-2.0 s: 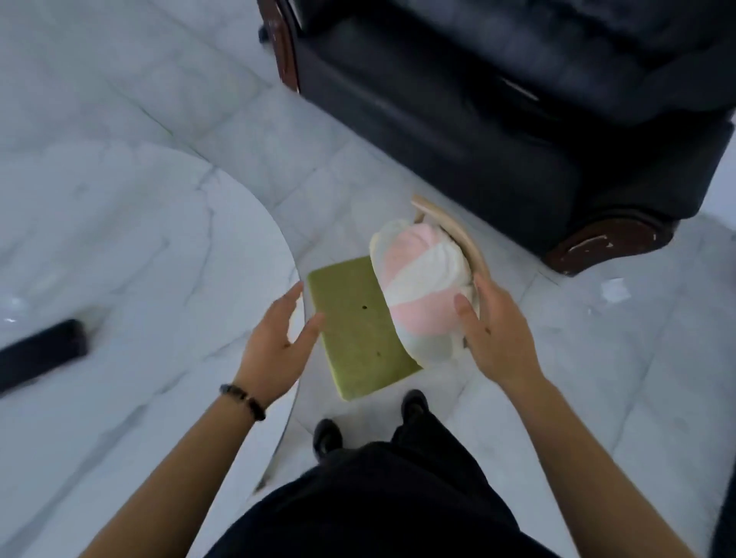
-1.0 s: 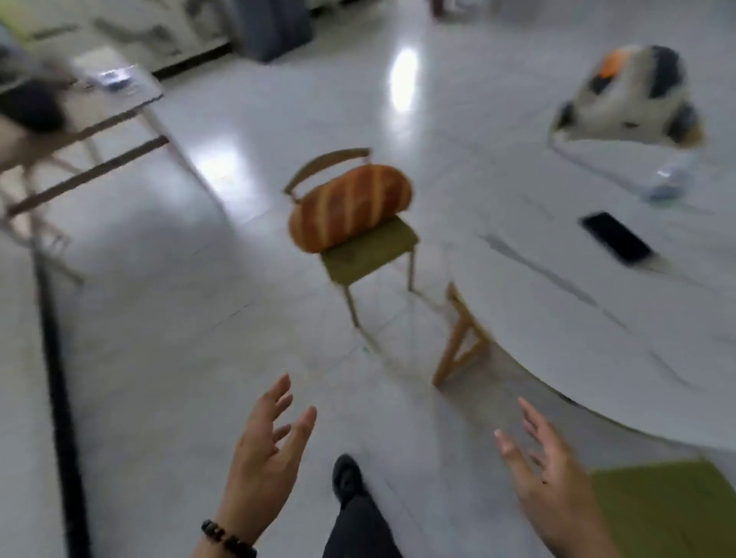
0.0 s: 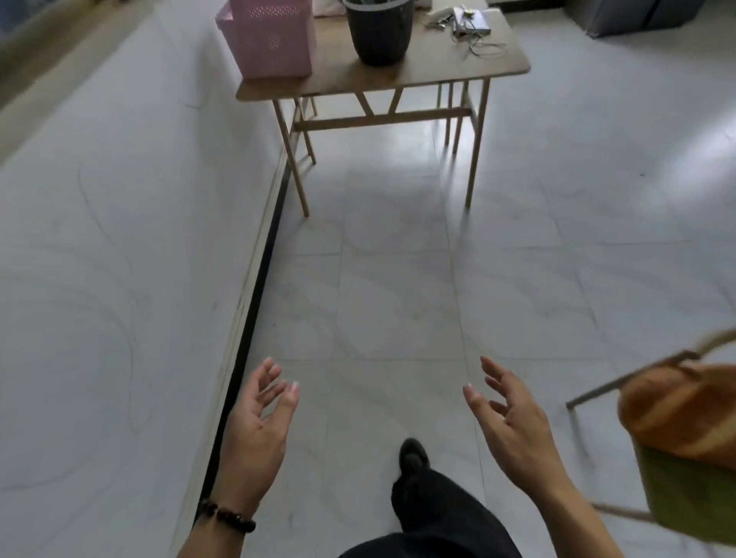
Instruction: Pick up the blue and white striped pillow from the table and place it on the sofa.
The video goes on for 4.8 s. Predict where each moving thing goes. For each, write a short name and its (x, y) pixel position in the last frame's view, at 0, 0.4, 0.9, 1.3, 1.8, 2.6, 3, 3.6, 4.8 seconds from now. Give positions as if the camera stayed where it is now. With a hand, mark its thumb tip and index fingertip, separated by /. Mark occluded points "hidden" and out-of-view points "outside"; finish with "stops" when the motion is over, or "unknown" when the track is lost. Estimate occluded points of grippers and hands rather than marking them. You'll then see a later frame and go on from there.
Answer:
dark gray perforated basket with white rim: (379, 31) (379, 31) (379, 31) (379, 31) (379, 31) (384, 17) (398, 3) (404, 22) (354, 17)
left hand: (293, 387)/(275, 356) (269, 195)/(256, 182) (284, 40)/(279, 38) (333, 4)/outside outside outside outside/(350, 17) outside/(394, 11) outside/(334, 10)
right hand: (469, 387)/(481, 354) (381, 178)/(391, 161) (366, 52)/(378, 42) outside outside outside outside outside outside

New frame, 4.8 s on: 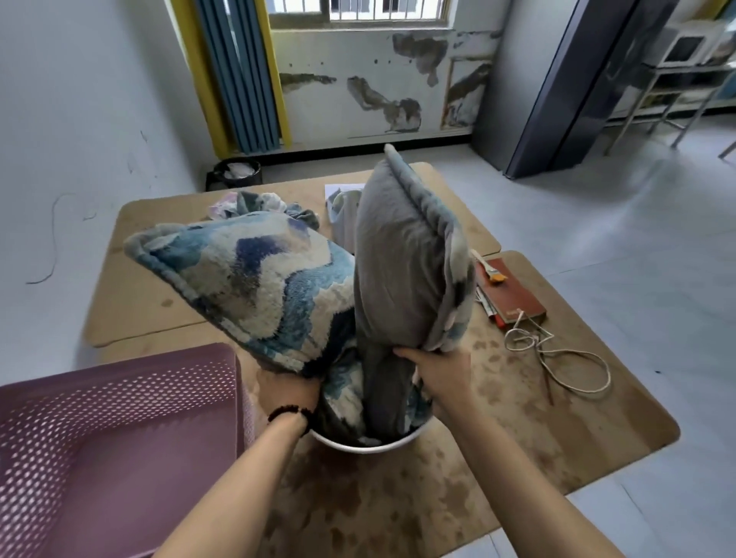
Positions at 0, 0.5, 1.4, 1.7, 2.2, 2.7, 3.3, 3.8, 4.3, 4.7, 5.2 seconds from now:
blue and white striped pillow: (408, 288) (408, 272) (489, 233) (537, 235) hidden hidden hidden hidden hidden hidden hidden
blue and white striped pillow: (270, 299) (282, 298) (275, 312) (283, 321) (283, 321) hidden hidden hidden hidden hidden hidden
dark gray perforated basket with white rim: (368, 431) (389, 430) (344, 437) (312, 485) (312, 485) hidden hidden hidden hidden hidden hidden
left hand: (328, 363)/(292, 361) (326, 366)/(315, 374) (340, 370)/(316, 383) (327, 349)/(313, 352) outside unknown
right hand: (395, 348)/(411, 353) (399, 318)/(420, 294) (445, 280)/(465, 268) (488, 257)/(498, 260) outside unknown

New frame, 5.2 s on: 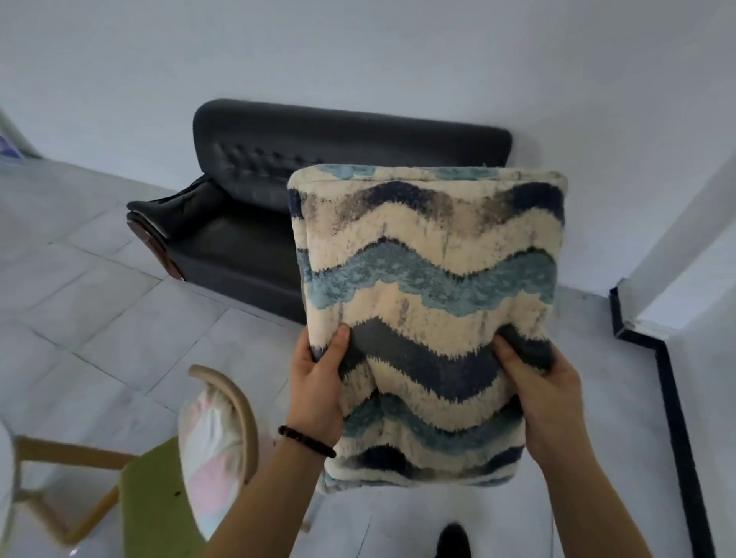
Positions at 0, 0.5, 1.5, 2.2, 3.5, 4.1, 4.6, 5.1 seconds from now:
blue and white striped pillow: (425, 322) (307, 203) (198, 127) (209, 164) (251, 194) (256, 200) (267, 201) (261, 205)
left hand: (344, 332)/(340, 315) (254, 200)/(258, 207) (176, 105)/(145, 102) (191, 156)/(189, 165) (218, 193)/(217, 192) (237, 210)/(236, 197) (243, 177)/(246, 171) (232, 213)/(243, 193)
right hand: (495, 344)/(507, 329) (369, 176)/(367, 189) (205, 136)/(204, 135) (221, 175)/(232, 169) (260, 216)/(261, 213) (249, 214)/(263, 205) (262, 185)/(271, 176) (268, 219)/(269, 205)

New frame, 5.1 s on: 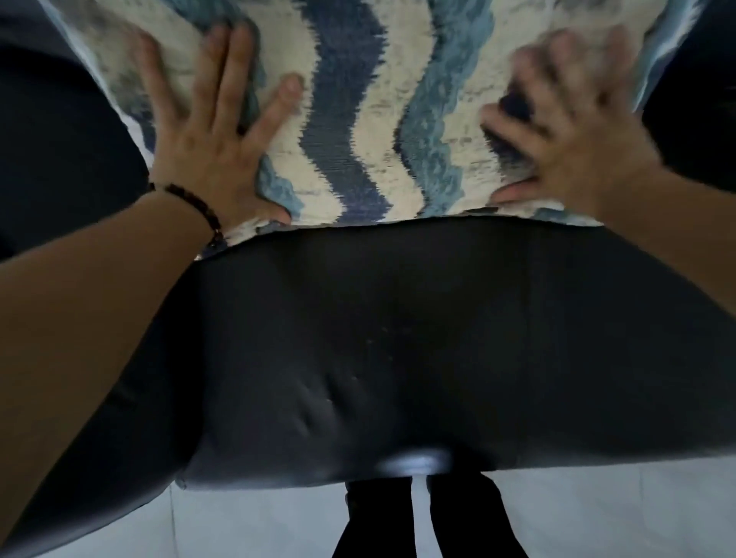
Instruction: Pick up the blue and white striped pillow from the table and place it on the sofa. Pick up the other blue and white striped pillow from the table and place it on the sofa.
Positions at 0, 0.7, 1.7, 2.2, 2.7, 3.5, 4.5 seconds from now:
blue and white striped pillow: (385, 92) (379, 47) (376, 74) hidden hidden hidden hidden
left hand: (291, 215)/(291, 72) (290, 182)/(225, 37) (253, 182)/(196, 181) unknown
right hand: (494, 174)/(489, 92) (483, 205)/(496, 121) (475, 200)/(554, 111) unknown

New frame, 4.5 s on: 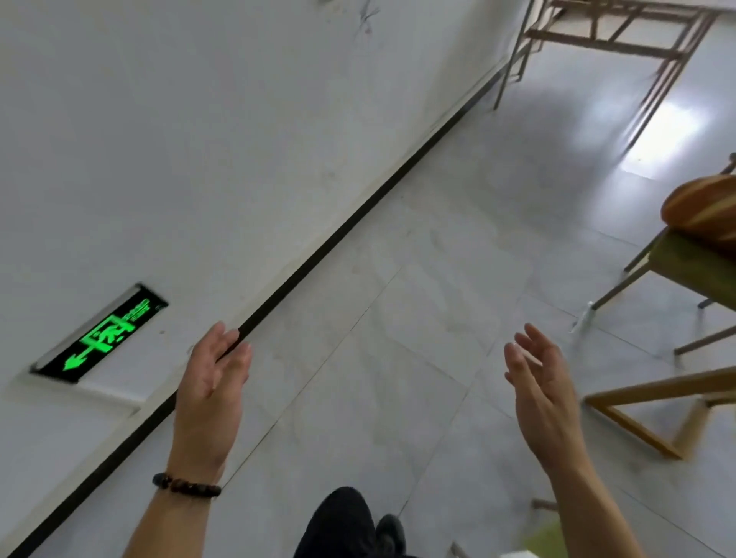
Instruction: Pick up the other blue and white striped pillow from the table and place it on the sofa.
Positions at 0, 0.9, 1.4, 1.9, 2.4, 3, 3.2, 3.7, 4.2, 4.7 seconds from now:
left hand: (244, 345)/(223, 318) (501, 70)/(491, 70) outside outside outside outside outside outside outside outside
right hand: (514, 349)/(525, 321) (598, 105)/(618, 109) (634, 5)/(650, 2) outside outside outside outside outside outside outside

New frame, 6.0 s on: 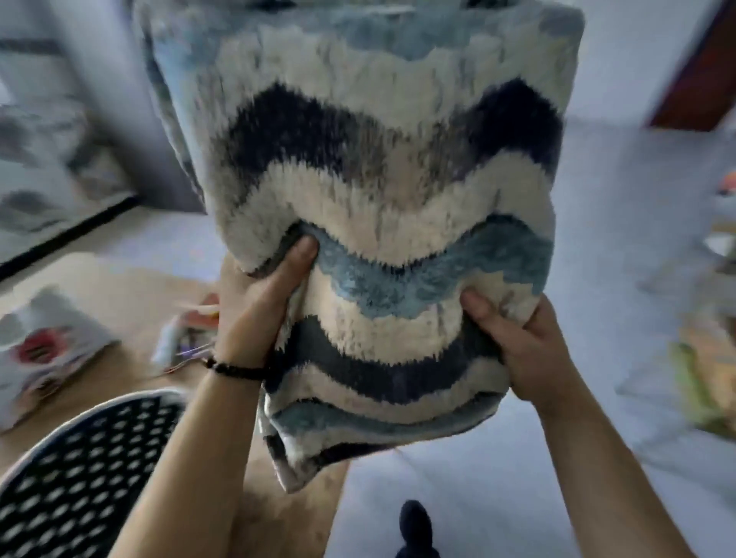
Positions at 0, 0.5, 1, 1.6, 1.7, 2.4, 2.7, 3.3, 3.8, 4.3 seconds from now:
blue and white striped pillow: (379, 230) outside outside outside hidden hidden hidden hidden outside outside
left hand: (314, 234)/(297, 214) outside outside outside outside unknown
right hand: (466, 291)/(457, 269) outside outside unknown

